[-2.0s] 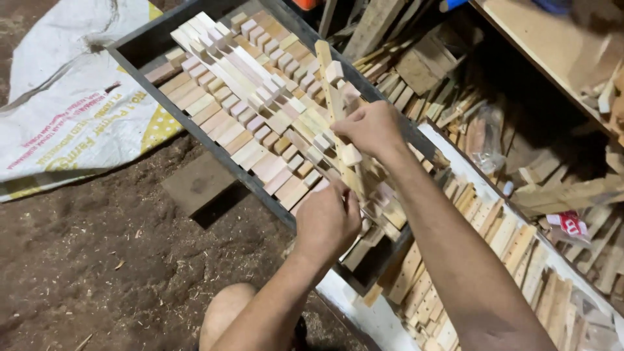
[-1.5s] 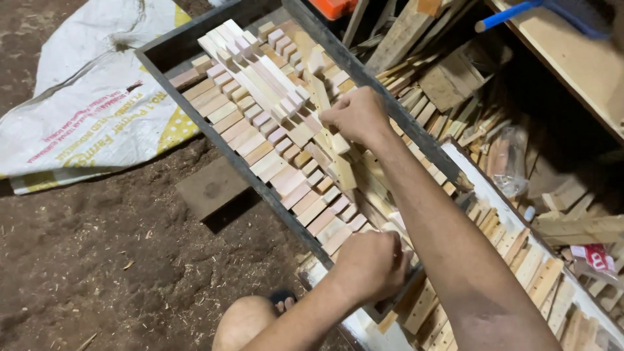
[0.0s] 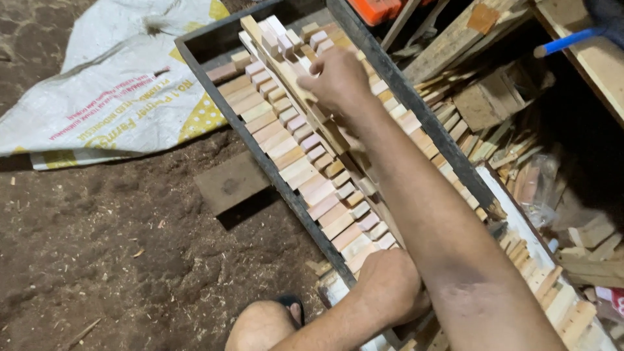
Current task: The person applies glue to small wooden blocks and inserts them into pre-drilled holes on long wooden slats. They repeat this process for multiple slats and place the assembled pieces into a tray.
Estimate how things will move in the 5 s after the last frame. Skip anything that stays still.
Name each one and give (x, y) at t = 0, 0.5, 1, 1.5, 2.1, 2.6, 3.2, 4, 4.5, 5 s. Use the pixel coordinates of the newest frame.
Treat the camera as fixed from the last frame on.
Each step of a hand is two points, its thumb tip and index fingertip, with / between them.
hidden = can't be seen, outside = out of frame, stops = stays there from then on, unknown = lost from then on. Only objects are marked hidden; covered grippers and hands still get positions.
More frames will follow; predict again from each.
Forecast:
wooden slat with attached blocks: (290, 83) (316, 113) (316, 113) (316, 113) hidden hidden hidden hidden hidden hidden
left hand: (427, 289)/(418, 284) (460, 275)/(442, 277) outside outside/(436, 329) outside outside outside outside outside outside
right hand: (300, 82)/(306, 86) (458, 205)/(450, 211) outside outside outside outside outside outside outside outside

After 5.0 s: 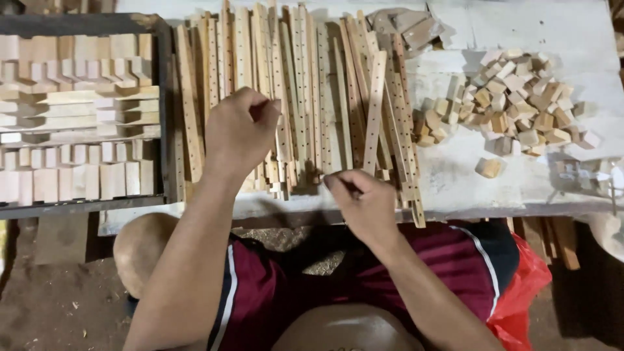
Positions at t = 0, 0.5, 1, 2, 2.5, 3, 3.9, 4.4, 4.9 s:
wide drilled wooden slat: hidden (279, 75) (372, 81) (378, 145) stops
tan drilled wooden slat: hidden hidden hidden hidden hidden hidden hidden (330, 129) (399, 142)
left hand: (283, 108)/(273, 113) (266, 124)/(268, 133) (358, 151)/(361, 146) (284, 118)/(276, 117) (303, 143)/(286, 146) (285, 144)/(287, 150) (291, 140)/(288, 132) stops
right hand: (327, 182)/(327, 183) (316, 144)/(309, 155) (345, 130)/(361, 139) (338, 162)/(344, 157) (317, 163)/(323, 162) (326, 164)/(332, 160) (325, 168)/(322, 163) (328, 169)/(330, 176) (383, 215)/(400, 208)

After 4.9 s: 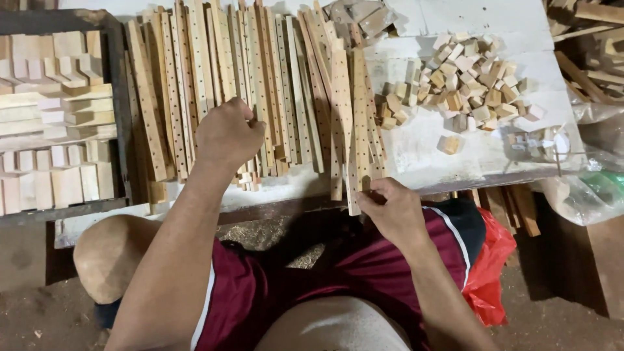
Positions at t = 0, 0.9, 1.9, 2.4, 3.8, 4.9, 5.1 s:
pale pinkish wooden slat: hidden hidden (322, 108) (355, 122) stops
thin yellowish drilled slat: hidden hidden hidden hidden (299, 82) (283, 87) (283, 87)
left hand: (255, 127)/(252, 120) (255, 128)/(252, 121) (318, 180)/(314, 184) (258, 103)/(251, 103) (249, 125)/(253, 123) (228, 131)/(230, 131) (224, 136)/(224, 133)
right hand: (353, 196)/(370, 188) (291, 163)/(300, 163) (322, 143)/(333, 148) (338, 138)/(347, 141) (314, 163)/(323, 170) (247, 187)/(262, 193) (260, 184)/(266, 185)

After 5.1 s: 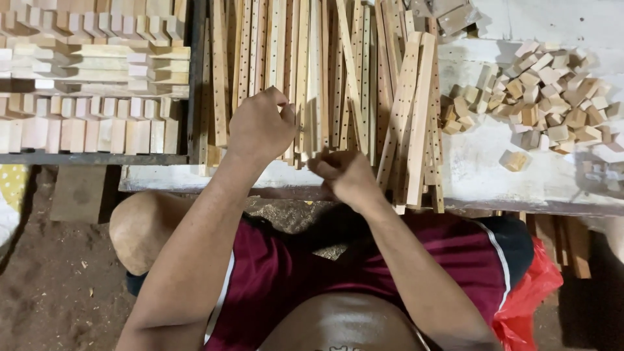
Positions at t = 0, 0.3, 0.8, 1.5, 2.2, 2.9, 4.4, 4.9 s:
cream drilled wooden slat: (314, 83) (323, 83) (324, 77) (342, 63) (441, 132) stops
left hand: (288, 112)/(287, 109) (313, 132)/(301, 143) (322, 151)/(309, 141) (327, 150)/(331, 139) (357, 154)/(357, 131) (279, 107)/(284, 104) (275, 121)/(267, 115) (277, 110)/(269, 109)
right hand: (313, 165)/(317, 167) (330, 162)/(332, 173) (324, 158)/(327, 162) (336, 104)/(342, 105) (433, 156)/(442, 151) (327, 179)/(331, 182) (285, 143)/(295, 154) (324, 146)/(320, 145)

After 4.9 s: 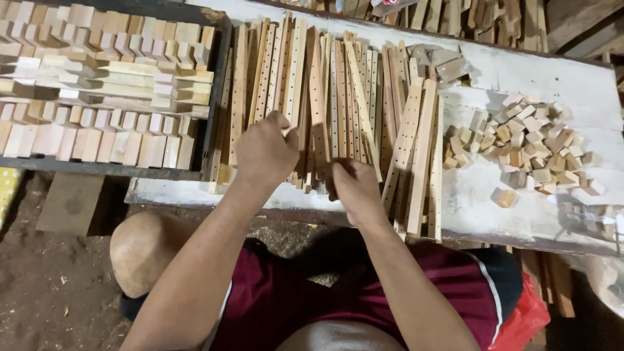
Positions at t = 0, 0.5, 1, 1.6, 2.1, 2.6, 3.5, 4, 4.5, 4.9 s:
reddish drilled wooden slat: (319, 107) (351, 118) (428, 158) (390, 168) (382, 155) stops
wide golden drilled slat: hidden hidden hidden hidden hidden hidden (301, 107) (330, 102) (296, 106) (297, 109)
left hand: (295, 136)/(287, 134) (346, 178)/(336, 186) (390, 198)/(379, 184) (370, 184)/(359, 172) (335, 157)/(327, 151) (308, 152)/(291, 152) (299, 163)/(301, 168) (290, 151)/(291, 136) (312, 133)/(297, 116) (311, 124)/(306, 122)
right hand: (336, 172)/(330, 171) (363, 160)/(364, 165) (419, 175)/(431, 170) (383, 188)/(390, 188) (390, 178)/(388, 180) (311, 143)/(310, 152) (319, 133)/(320, 135) (323, 141)/(332, 136) (311, 150)/(310, 162) (312, 161)/(312, 165)

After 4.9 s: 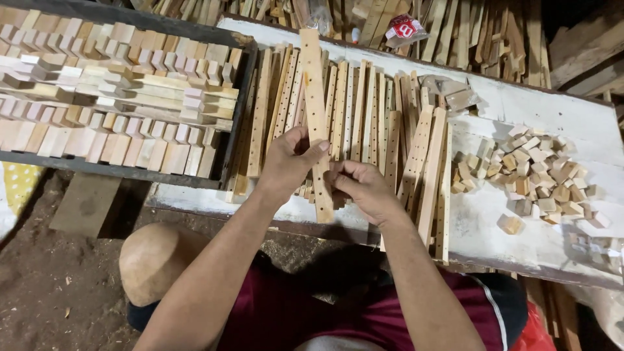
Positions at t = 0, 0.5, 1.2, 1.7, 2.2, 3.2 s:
wide golden drilled slat: (316, 127) (352, 123) stops
pinkish-grey drilled slat: hidden hidden hidden (288, 112) (306, 124) (406, 166)
left hand: (329, 140)/(324, 139) (277, 152)/(275, 150) (283, 174)/(276, 176) (268, 160)/(266, 153) (286, 158)/(288, 161) (400, 195)/(398, 182)
right hand: (328, 175)/(326, 179) (356, 152)/(353, 149) (295, 193)/(308, 205) (298, 169)/(295, 178) (295, 170)/(301, 177) (412, 219)/(411, 214)

